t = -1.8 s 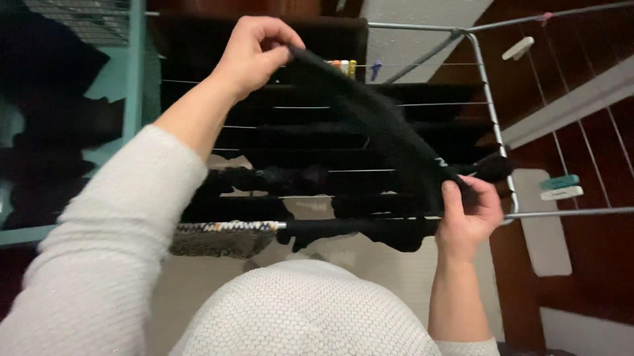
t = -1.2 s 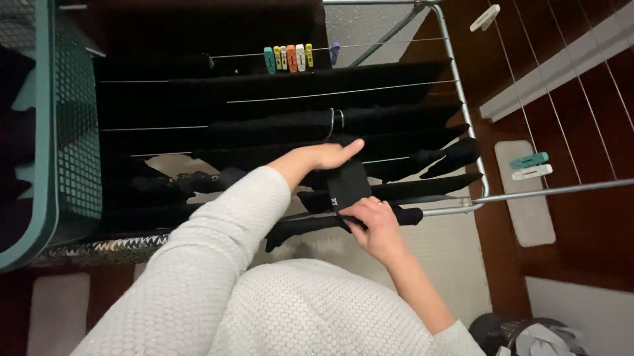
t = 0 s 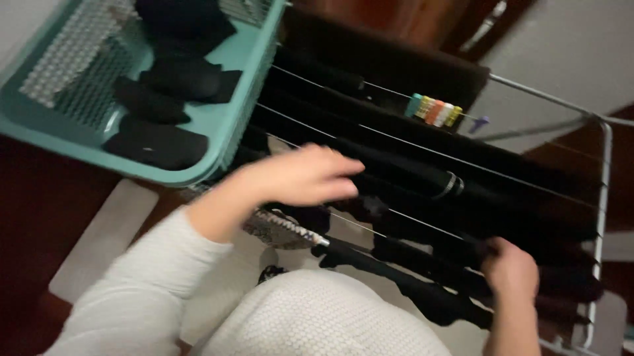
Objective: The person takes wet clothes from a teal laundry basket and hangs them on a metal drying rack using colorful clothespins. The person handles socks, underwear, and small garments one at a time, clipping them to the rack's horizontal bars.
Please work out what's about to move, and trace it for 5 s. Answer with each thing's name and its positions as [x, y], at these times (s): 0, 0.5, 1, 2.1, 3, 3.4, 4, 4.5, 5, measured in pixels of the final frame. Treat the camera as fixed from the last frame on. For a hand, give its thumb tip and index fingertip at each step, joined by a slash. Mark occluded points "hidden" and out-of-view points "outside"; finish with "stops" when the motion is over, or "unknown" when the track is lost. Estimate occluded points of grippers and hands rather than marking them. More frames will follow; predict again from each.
black sock with white logo: [477, 252] hidden hidden hidden [519, 264] stops
plain black sock: [181, 79] [186, 76] [217, 6] [488, 198] [429, 247] [428, 239] hidden hidden hidden
left hand: [350, 188]/[360, 167] [176, 107]/[196, 97] outside [455, 151]/[466, 155] [451, 233]/[430, 254] [420, 227]/[414, 230] [150, 75]/[164, 69] [140, 147]/[164, 124] [181, 138]/[184, 137]
right hand: [488, 261]/[481, 244] [400, 210]/[406, 199] [337, 160]/[335, 147] [489, 257]/[498, 251] [459, 295]/[439, 279] [475, 265]/[485, 253] [418, 220]/[421, 213] [332, 192]/[339, 181] [302, 191]/[308, 181]

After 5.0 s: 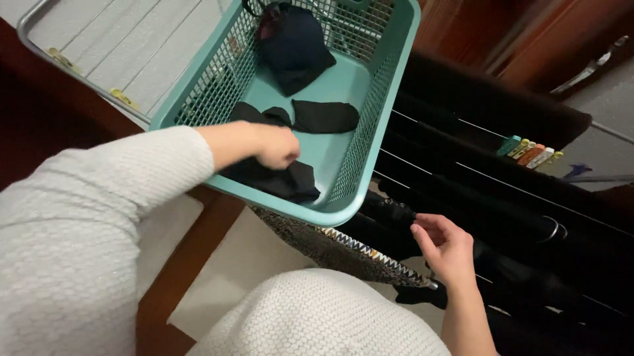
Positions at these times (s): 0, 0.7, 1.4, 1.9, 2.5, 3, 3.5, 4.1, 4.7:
black sock with R logo: [272, 176] [522, 185] outside outside [630, 329] [626, 352] [625, 321] [570, 289] hidden
long black sock: [260, 116] hidden hidden hidden hidden hidden hidden hidden [266, 142]
left hand: [287, 164]/[287, 162] [574, 127]/[567, 129] outside outside outside outside/[621, 327] outside/[591, 327] [429, 167]/[437, 158] [273, 139]/[277, 132]
right hand: [414, 227]/[418, 216] [467, 219]/[464, 209] [627, 326]/outside outside/[616, 345] outside outside [603, 316]/[620, 300] [573, 297]/[576, 275] [464, 247]/[469, 232]

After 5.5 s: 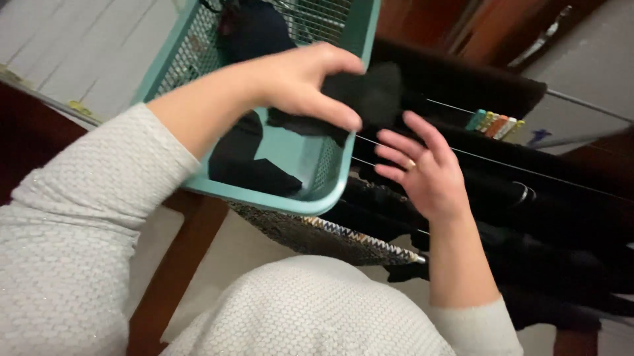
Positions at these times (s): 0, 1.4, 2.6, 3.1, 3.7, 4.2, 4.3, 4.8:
long black sock: [357, 97] [492, 181] [501, 179] [497, 158] [474, 159] [480, 152] [493, 146] [582, 105]
left hand: [353, 126]/[352, 98] [454, 126]/[466, 127] [530, 135]/[501, 157] [526, 167]/[482, 169] [450, 194]/[444, 175] [400, 186]/[409, 177] [412, 192]/[421, 184] [455, 215]/[459, 206]
right hand: [417, 155]/[408, 122] [552, 236]/[555, 235] [500, 204]/[499, 207] [507, 198]/[503, 200] [479, 166]/[483, 158] [495, 149]/[500, 142] [510, 138]/[517, 132] [619, 90]/[629, 78]

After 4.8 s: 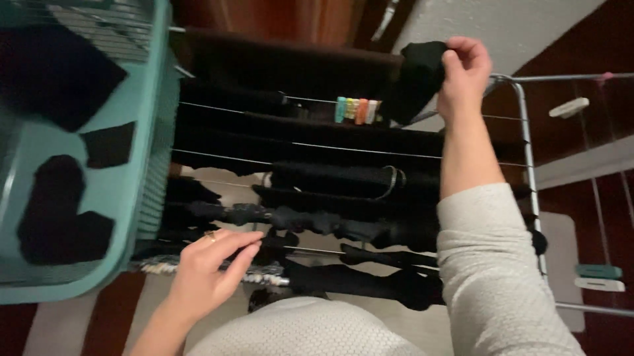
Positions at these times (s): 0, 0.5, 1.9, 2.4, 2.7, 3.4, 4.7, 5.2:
long black sock: [418, 79] [446, 138] [435, 126] [447, 115] [453, 129] hidden hidden hidden
black ankle sock: [77, 239] [77, 239] [77, 239] [77, 239] [77, 239] [77, 239] outside outside
purple clothespin: [405, 114] [405, 114] [405, 114] [405, 114] [405, 114] [344, 106] [331, 108] [331, 108]
left hand: [257, 250]/[262, 236] [323, 234]/[326, 222] [342, 231]/[345, 220] [341, 231]/[343, 220] [339, 232]/[341, 220] [260, 234]/[264, 224] outside unknown
right hand: [445, 58]/[449, 45] [465, 118]/[464, 109] [460, 105]/[477, 113] [472, 99]/[477, 99] [479, 120]/[472, 114] [354, 118]/[351, 100] outside [30, 178]/[0, 133]

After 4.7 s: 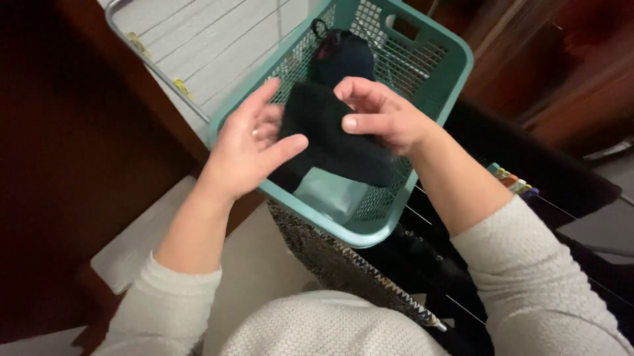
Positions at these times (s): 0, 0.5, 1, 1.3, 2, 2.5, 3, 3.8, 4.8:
black ankle sock: [332, 133] [446, 108] [561, 196] [620, 256] [618, 279] [610, 243] [609, 253] hidden outside
short black sock: [357, 137] [357, 137] [357, 137] [357, 137] [357, 137] [357, 137] [357, 137] [357, 137] [579, 223]
black ankle sock: [287, 173] [287, 173] [287, 173] [287, 173] [287, 173] [287, 173] [287, 173] [287, 173] [608, 236]
right hand: [339, 126]/[331, 107] [471, 163]/[464, 126] [573, 287]/[562, 275] [626, 327]/[614, 317] outside/[631, 297] outside outside/[628, 251] [536, 273]/[534, 268] [595, 221]/[583, 199]

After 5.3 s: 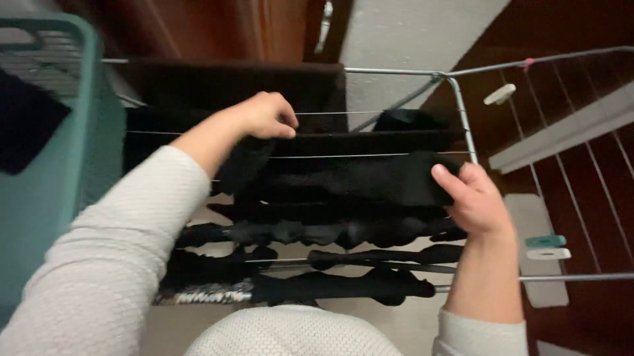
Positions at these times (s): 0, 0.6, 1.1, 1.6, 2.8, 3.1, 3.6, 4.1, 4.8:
black ankle sock: [393, 121] [387, 119] [404, 115] [425, 110] hidden hidden hidden hidden hidden
short black sock: [406, 178] [444, 46] [406, 128] [398, 111] [390, 118] hidden hidden hidden hidden
black ankle sock: [246, 160] [341, 158] [366, 149] [370, 92] [360, 123] stops
dark navy bra: [25, 119] [25, 119] [25, 119] [25, 119] [25, 119] [25, 119] [25, 119] [22, 110] outside
teal laundry basket: [54, 153] [54, 153] [54, 153] [54, 153] [54, 153] [54, 153] [54, 153] [54, 153] [83, 167]
left hand: [292, 134]/[296, 127] [363, 121]/[365, 118] [415, 95]/[402, 101] [397, 80]/[383, 70] [341, 118]/[342, 110] [329, 118]/[327, 120] [153, 30]/[157, 27] outside outside
right hand: [434, 169]/[432, 182] [475, 81]/[459, 52] [411, 151]/[401, 138] [378, 123]/[395, 121] [380, 114]/[381, 117] [381, 118]/[380, 113] [322, 143]/[325, 134] [213, 214]/[215, 205] [107, 234]/[101, 192]

